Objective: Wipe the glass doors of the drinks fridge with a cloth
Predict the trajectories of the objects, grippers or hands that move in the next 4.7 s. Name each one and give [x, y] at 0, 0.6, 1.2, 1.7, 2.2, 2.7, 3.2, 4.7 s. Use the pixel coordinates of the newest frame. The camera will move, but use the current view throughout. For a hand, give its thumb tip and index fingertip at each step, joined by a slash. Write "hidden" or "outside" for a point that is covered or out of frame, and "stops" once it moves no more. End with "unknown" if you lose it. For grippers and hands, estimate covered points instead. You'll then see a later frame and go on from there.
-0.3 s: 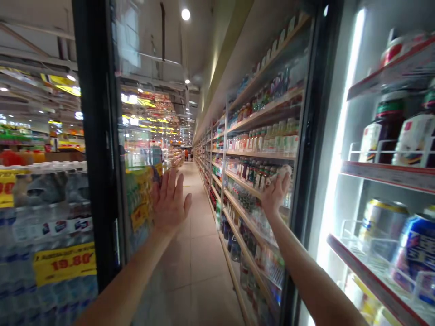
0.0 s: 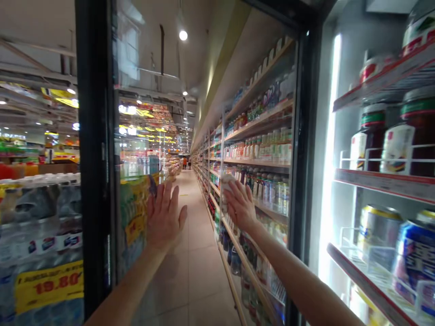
white cleaning cloth: [229, 188] [240, 166] [254, 145] [243, 157] [237, 178] [268, 183] [260, 186] [216, 221]
left hand: [184, 205]/[178, 186] [184, 204]/[177, 186] [183, 207]/[177, 188] [165, 220]/[156, 202] [163, 224]/[157, 206] [162, 226]/[155, 207] [162, 225]/[156, 206] [166, 224]/[160, 208]
right hand: [229, 205]/[222, 192] [243, 179]/[236, 166] [248, 158]/[246, 144] [233, 173]/[233, 157] [224, 194]/[225, 179] [252, 191]/[259, 177] [250, 200]/[253, 184] [216, 236]/[213, 221]

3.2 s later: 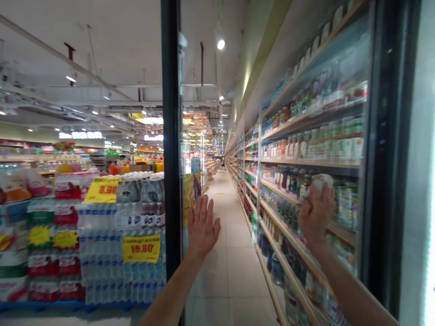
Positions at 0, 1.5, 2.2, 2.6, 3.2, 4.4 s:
white cleaning cloth: [318, 188] [264, 221] [324, 244] [240, 255] [283, 273] [322, 291]
right hand: [304, 203]/[307, 186] [264, 236]/[261, 221] [312, 254]/[314, 239] [247, 270]/[241, 256] [280, 288]/[280, 271] [315, 304]/[314, 283]

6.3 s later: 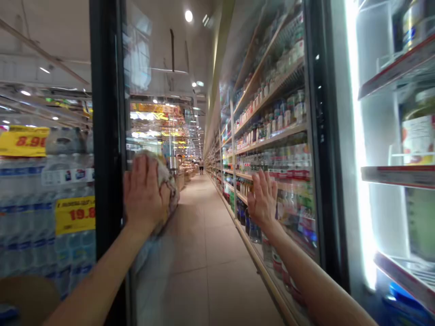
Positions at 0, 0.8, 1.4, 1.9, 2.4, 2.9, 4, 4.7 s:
white cleaning cloth: [156, 179] [222, 226] [158, 184] [169, 199] [234, 219] [234, 194] [290, 198] [233, 217]
left hand: [177, 184]/[167, 160] [216, 234]/[227, 215] [181, 209]/[178, 187] [183, 224]/[183, 201] [224, 228]/[236, 210] [238, 212]/[241, 188] [202, 224]/[196, 206] [207, 246]/[199, 228]
right hand: [250, 191]/[254, 173] [251, 191]/[251, 175] [249, 191]/[250, 174] [250, 191]/[250, 174] [258, 195]/[262, 173] [252, 201]/[253, 181] [278, 209]/[280, 193] [233, 233]/[232, 216]

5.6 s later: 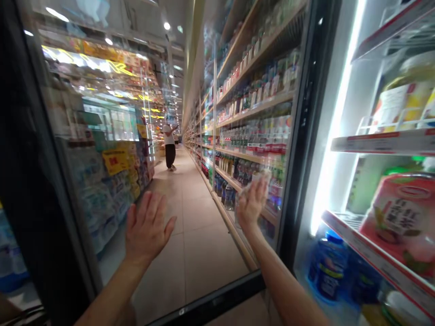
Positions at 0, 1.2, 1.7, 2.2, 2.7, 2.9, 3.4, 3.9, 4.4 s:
white cleaning cloth: [257, 186] [249, 175] [273, 172] [284, 156] [280, 148] [233, 137] [224, 134] [211, 163] [204, 174]
right hand: [241, 200]/[250, 183] [239, 189]/[246, 171] [258, 180]/[270, 164] [265, 166]/[276, 148] [262, 157]/[273, 138] [225, 160]/[227, 137] [219, 158]/[217, 136] [209, 183]/[206, 163] [205, 191]/[206, 169]

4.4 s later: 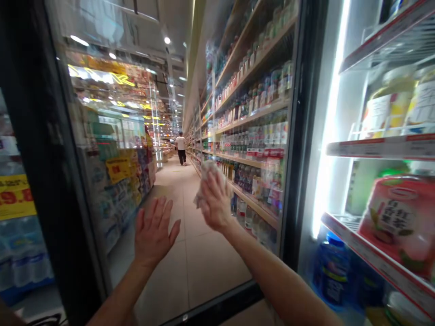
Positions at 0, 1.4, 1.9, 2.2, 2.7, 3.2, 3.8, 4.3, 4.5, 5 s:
white cleaning cloth: [208, 181] [213, 207] [188, 158] [176, 243] [159, 207] [161, 186] [192, 181] [208, 193] [198, 160] [203, 156]
left hand: [177, 220]/[169, 203] [209, 217]/[221, 201] [195, 173]/[202, 152] [168, 243]/[188, 226] [159, 219]/[172, 198] [166, 204]/[174, 182] [195, 194]/[206, 175] [209, 199]/[220, 180] [206, 178]/[213, 156] [213, 175]/[217, 155]
right hand: [210, 198]/[211, 177] [232, 189]/[234, 170] [234, 191]/[238, 172] [232, 191]/[236, 172] [233, 190]/[235, 172] [232, 192]/[234, 172] [232, 192]/[235, 172] stops

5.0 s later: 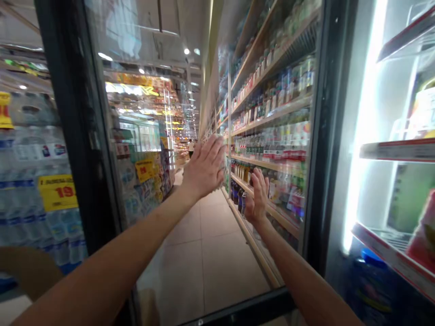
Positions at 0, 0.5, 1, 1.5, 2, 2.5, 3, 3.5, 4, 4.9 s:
white cleaning cloth: [216, 158] [223, 170] [234, 170] [254, 176] [282, 196] [283, 200] [278, 202] [257, 197] [240, 200] [239, 196]
left hand: [226, 178]/[231, 157] [225, 180]/[229, 153] [191, 185]/[192, 161] [193, 190]/[189, 169] [207, 221]/[205, 204] [205, 220]/[203, 203] stops
right hand: [248, 195]/[253, 175] [231, 195]/[230, 177] [241, 187]/[239, 174] [253, 186]/[250, 172] [265, 210]/[266, 195] [266, 213]/[269, 198] [266, 221]/[270, 206] [258, 216]/[256, 202] [253, 210]/[248, 197] [246, 206]/[241, 192]

